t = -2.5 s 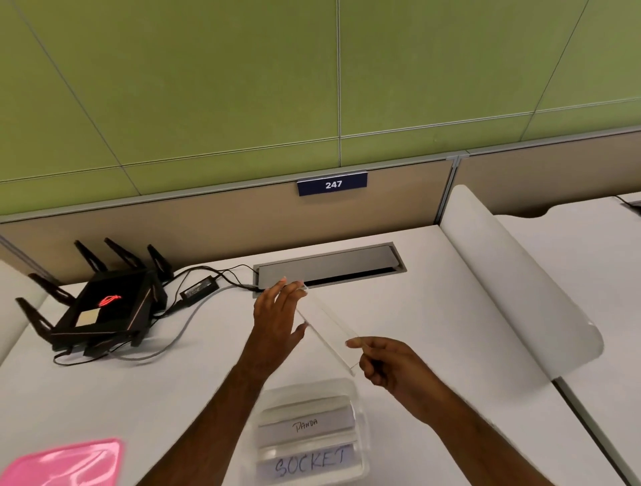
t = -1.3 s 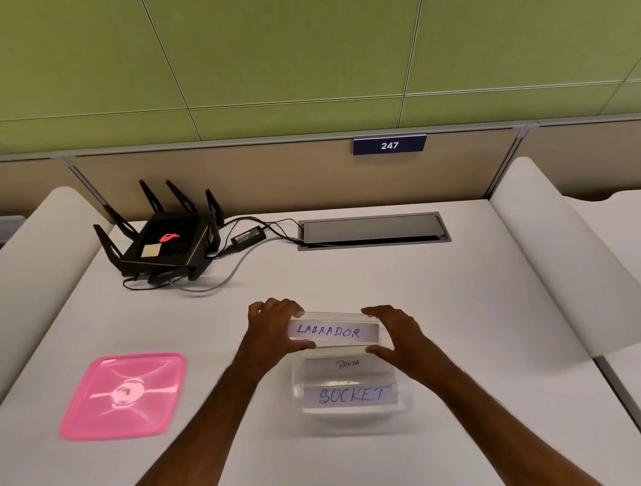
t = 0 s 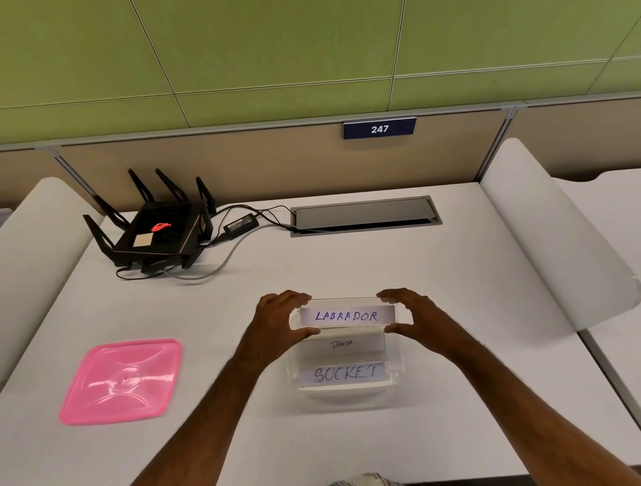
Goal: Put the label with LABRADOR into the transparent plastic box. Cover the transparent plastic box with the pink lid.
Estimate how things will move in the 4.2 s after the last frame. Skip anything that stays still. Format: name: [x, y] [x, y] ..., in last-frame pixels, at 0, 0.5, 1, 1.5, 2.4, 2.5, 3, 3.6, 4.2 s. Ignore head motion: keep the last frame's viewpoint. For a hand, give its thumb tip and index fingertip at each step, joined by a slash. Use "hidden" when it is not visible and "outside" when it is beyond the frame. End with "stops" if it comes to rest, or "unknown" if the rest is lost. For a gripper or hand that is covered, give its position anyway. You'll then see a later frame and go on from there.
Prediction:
LABRADOR label in clear holder: [347, 315] [345, 342] [347, 360] [348, 373] [340, 373] stops
left hand: [320, 331]/[309, 298] [317, 365]/[304, 330] [322, 374]/[320, 337] [315, 369]/[312, 357] [320, 352]/[316, 345] [308, 341]/[306, 335] [229, 349]/[223, 340] [154, 371]/[139, 360] [100, 382]/[70, 380]
right hand: [386, 327]/[381, 295] [383, 349]/[377, 319] [383, 364]/[376, 335] [377, 364]/[370, 350] [365, 365]/[361, 351] [356, 358]/[354, 348] [295, 335]/[294, 330] [219, 350]/[220, 346] [165, 372]/[177, 367]

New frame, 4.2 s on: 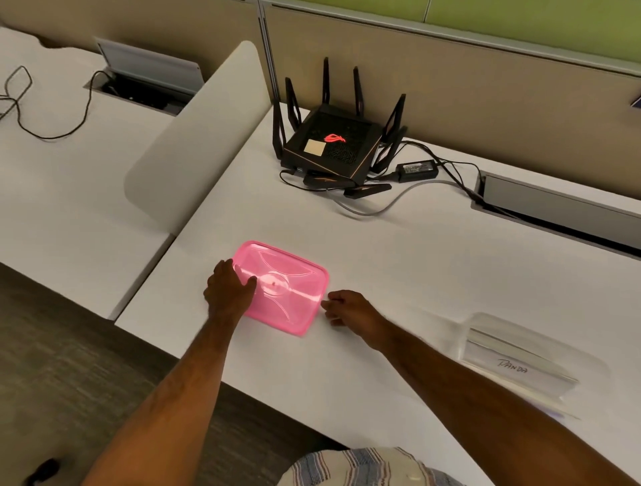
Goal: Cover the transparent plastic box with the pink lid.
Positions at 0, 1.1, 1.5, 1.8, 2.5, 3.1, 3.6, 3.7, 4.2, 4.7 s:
pink plastic lid: [277, 287] [333, 257] [395, 257] [430, 266] [511, 330] [535, 371] [531, 377] stops
left hand: [255, 278]/[231, 264] [288, 230]/[286, 221] [334, 219]/[341, 226] [377, 234]/[374, 228] [446, 303]/[438, 280] [472, 331]/[468, 305] [474, 325]/[471, 307] [474, 321]/[475, 308] [476, 324]/[481, 314] [475, 323]/[478, 313]
right hand: [321, 303]/[325, 300] [389, 296]/[387, 280] [469, 285]/[448, 288] [505, 300]/[491, 306] [595, 355]/[596, 344] [618, 391]/[624, 383] [617, 402]/[623, 391] [617, 403]/[623, 393] [614, 409]/[629, 393] [585, 387]/[602, 354]

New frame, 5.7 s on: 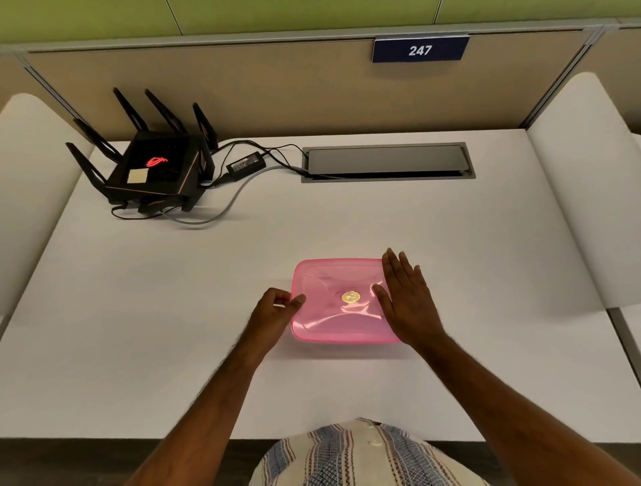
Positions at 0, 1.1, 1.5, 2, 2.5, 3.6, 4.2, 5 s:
left hand: [300, 296]/[292, 300] [301, 323]/[294, 325] [301, 325]/[296, 326] [305, 319]/[294, 342] [304, 321]/[301, 343] [306, 267]/[304, 263] [308, 282]/[308, 279] [302, 305]/[306, 290]
right hand: [379, 287]/[389, 257] [376, 281]/[386, 253] [379, 280]/[386, 252] [409, 300]/[415, 299] [401, 324]/[409, 310] [396, 260]/[394, 267] [401, 280]/[397, 279] [407, 299]/[398, 290]

